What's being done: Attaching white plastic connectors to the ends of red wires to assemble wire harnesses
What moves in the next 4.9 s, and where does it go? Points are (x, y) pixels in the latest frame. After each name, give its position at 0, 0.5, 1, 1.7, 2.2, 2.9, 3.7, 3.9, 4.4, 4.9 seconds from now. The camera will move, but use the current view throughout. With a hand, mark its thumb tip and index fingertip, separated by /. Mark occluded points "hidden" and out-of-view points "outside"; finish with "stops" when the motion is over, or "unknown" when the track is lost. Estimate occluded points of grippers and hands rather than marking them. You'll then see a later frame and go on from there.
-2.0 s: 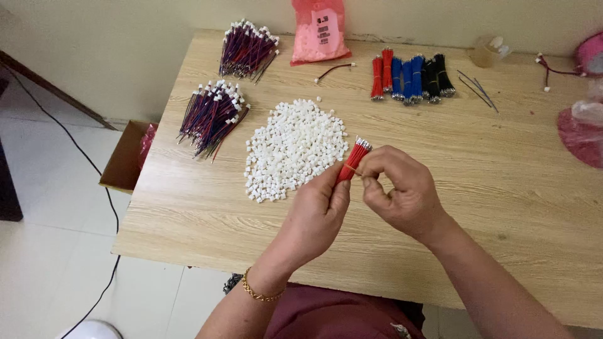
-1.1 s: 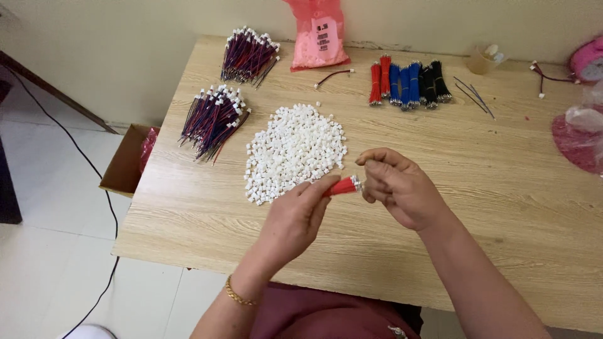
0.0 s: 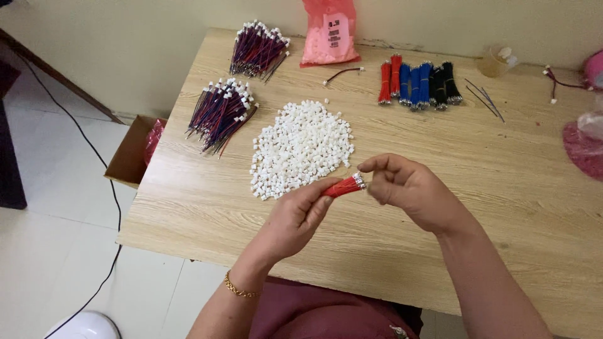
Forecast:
large bundle of red wires: (338, 188) (333, 176) (350, 202) (340, 186) (350, 207) (352, 246) (356, 190) (368, 175) (351, 164) (351, 166)
yellow rubber band: (339, 187) (340, 173) (350, 201) (344, 185) hidden hidden hidden hidden hidden hidden
left hand: (330, 200)/(341, 181) (328, 186)/(335, 165) (336, 211)/(353, 196) (327, 194)/(337, 193) (343, 215)/(352, 213) (350, 260)/(353, 241) (359, 202)/(355, 208) (372, 187)/(379, 191) (351, 174)/(363, 176) (352, 177)/(363, 179)
right hand: (368, 190)/(363, 169) (361, 174)/(364, 176) (371, 161)/(370, 161) (348, 194)/(345, 190) (422, 157)/(415, 157) (502, 57)/(498, 61) (429, 134)/(418, 146) (380, 164)/(372, 172) (372, 158)/(366, 155) (376, 158)/(368, 158)

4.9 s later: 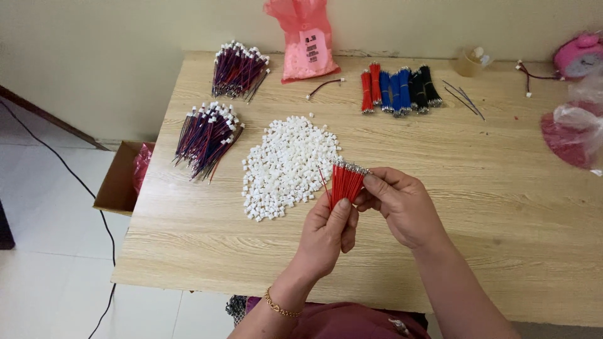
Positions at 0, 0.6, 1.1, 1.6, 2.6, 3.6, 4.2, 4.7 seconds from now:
large bundle of red wires: (344, 187) (412, 176) (447, 171) (468, 169) (457, 164) (479, 167) (470, 162) (476, 165)
small bunch of red wires: hidden hidden hidden hidden hidden (448, 186) (461, 185) (442, 201)
pile of white connectors: (289, 166) (289, 166) (289, 166) (284, 164) (270, 162) (273, 169) stops
left hand: (346, 199)/(357, 199) (353, 237)/(357, 236) (329, 200)/(329, 189) (367, 159)/(363, 139) (345, 143)/(340, 122) (395, 221)/(402, 206) (443, 195)/(455, 187) (425, 198)/(427, 197)
right hand: (368, 177)/(360, 176) (354, 220)/(339, 204) (462, 180)/(462, 179) (472, 182)/(482, 170) (461, 170)/(461, 164) (465, 194)/(463, 182) (476, 185)/(462, 180) (482, 173)/(466, 167)

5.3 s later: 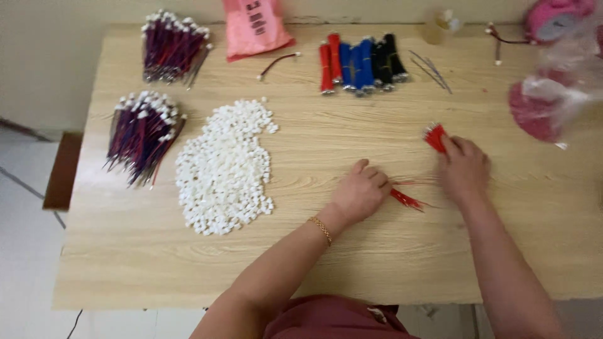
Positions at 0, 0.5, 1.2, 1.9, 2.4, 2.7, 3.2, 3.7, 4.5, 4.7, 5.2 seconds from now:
large bundle of red wires: (439, 141) (454, 147) stops
small bunch of red wires: (399, 196) (348, 185) (348, 162) (335, 176) (325, 187) (324, 186) (330, 188) (328, 189) (349, 150) (341, 147) (334, 161)
left hand: (386, 191)/(387, 188) (331, 182)/(333, 180) (289, 220)/(288, 199) (332, 185)/(332, 164) (340, 196)/(335, 165) (341, 194)/(327, 155) (300, 188)/(300, 160) (293, 188)/(301, 166) (275, 112)/(267, 96) (267, 128)/(269, 121) (264, 140)/(264, 139)
right hand: (441, 152)/(442, 136) (350, 196)/(349, 168) (347, 177)/(354, 173) (335, 191)/(322, 185) (330, 192)/(323, 183) (327, 192)/(321, 182) (325, 190)/(318, 182) (329, 186)/(319, 182) (345, 150)/(334, 150) (334, 150)/(328, 151) (324, 165)/(324, 169)

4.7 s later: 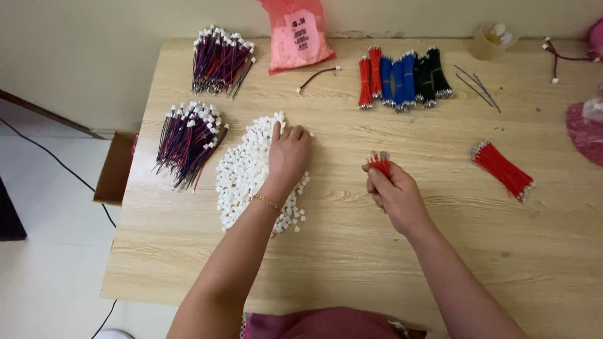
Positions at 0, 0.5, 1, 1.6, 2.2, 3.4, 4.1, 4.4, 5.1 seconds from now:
small bunch of red wires: (380, 168) (372, 182) (376, 181) (361, 203) (360, 214) (392, 166) (375, 176) (370, 188) (368, 199)
red wire with white connector: hidden hidden hidden hidden (342, 207) (363, 178) (354, 164) stops
left hand: (303, 142)/(306, 135) (300, 154)/(301, 152) (314, 146)/(316, 138) (335, 205)/(339, 198) (328, 208)/(332, 191) (344, 175)/(347, 167) (304, 146)/(302, 146) (324, 187)/(331, 174) (331, 202)/(336, 190)
right hand: (372, 170)/(366, 170) (363, 186)/(362, 189) (360, 183)/(361, 186) (343, 209)/(346, 207) (347, 220)/(348, 221) (381, 171)/(385, 175) (362, 185)/(363, 186) (357, 197)/(357, 197) (355, 204)/(358, 209)

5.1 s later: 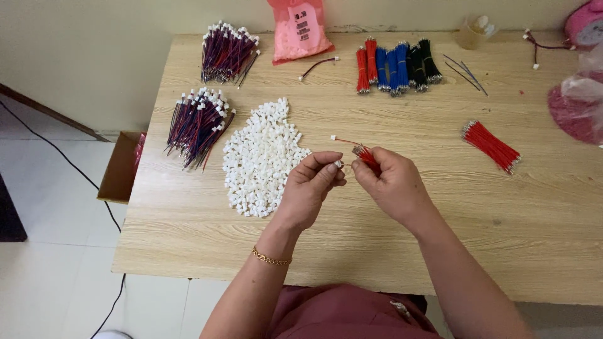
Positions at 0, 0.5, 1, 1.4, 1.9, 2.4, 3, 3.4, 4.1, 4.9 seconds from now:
small bunch of red wires: (368, 159) (361, 163) (369, 147) (385, 137) (366, 156) (368, 158) (356, 164) (355, 166) (364, 165) (359, 166)
red wire with white connector: (348, 165) (347, 167) (353, 157) (355, 147) stops
left hand: (334, 167)/(339, 156) (340, 166)/(343, 158) (343, 154)/(346, 148) (304, 137)/(304, 129) (294, 143)/(296, 141) (318, 165)/(314, 160) (317, 166)/(315, 164) (338, 171)/(341, 162) (330, 170)/(331, 156) (332, 171)/(336, 162)
right hand: (356, 164)/(359, 170) (348, 165)/(358, 172) (364, 147)/(367, 153) (381, 136)/(379, 142) (357, 158)/(360, 160) (359, 161)/(359, 164) (349, 168)/(351, 170) (347, 173)/(349, 173) (350, 170)/(351, 168) (348, 172)/(352, 173)

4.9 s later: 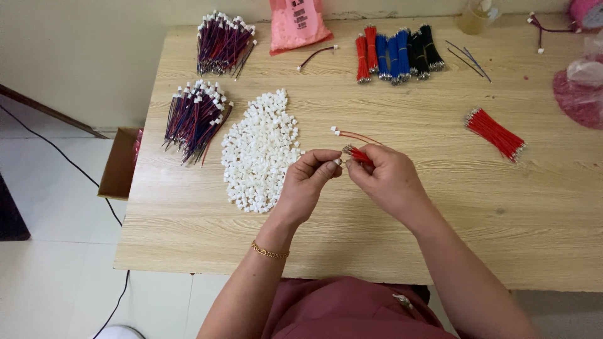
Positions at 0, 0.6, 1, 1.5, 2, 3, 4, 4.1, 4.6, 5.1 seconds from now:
small bunch of red wires: (361, 157) (360, 153) (392, 125) (365, 149) (361, 155) (359, 159) (390, 135) (392, 132) (365, 135) (360, 157)
red wire with white connector: (345, 162) (349, 157) (352, 135) stops
red wire with white connector: hidden hidden hidden hidden (345, 158) (341, 163) (352, 143) (352, 142) (361, 130) (361, 130)
left hand: (333, 163)/(337, 154) (343, 157)/(346, 148) (308, 142)/(306, 133) (293, 144)/(292, 146) (338, 157)/(341, 150) (329, 151)/(335, 150) (334, 139)/(332, 141) (335, 137)/(330, 139) (294, 137)/(295, 131) (313, 155)/(313, 155)
right hand: (349, 164)/(354, 165) (356, 161)/(356, 163) (386, 126)/(383, 127) (357, 152)/(356, 150) (349, 159)/(349, 157) (344, 162)/(349, 161) (382, 136)/(380, 138) (383, 133)/(388, 136) (361, 141)/(362, 138) (351, 164)/(352, 164)

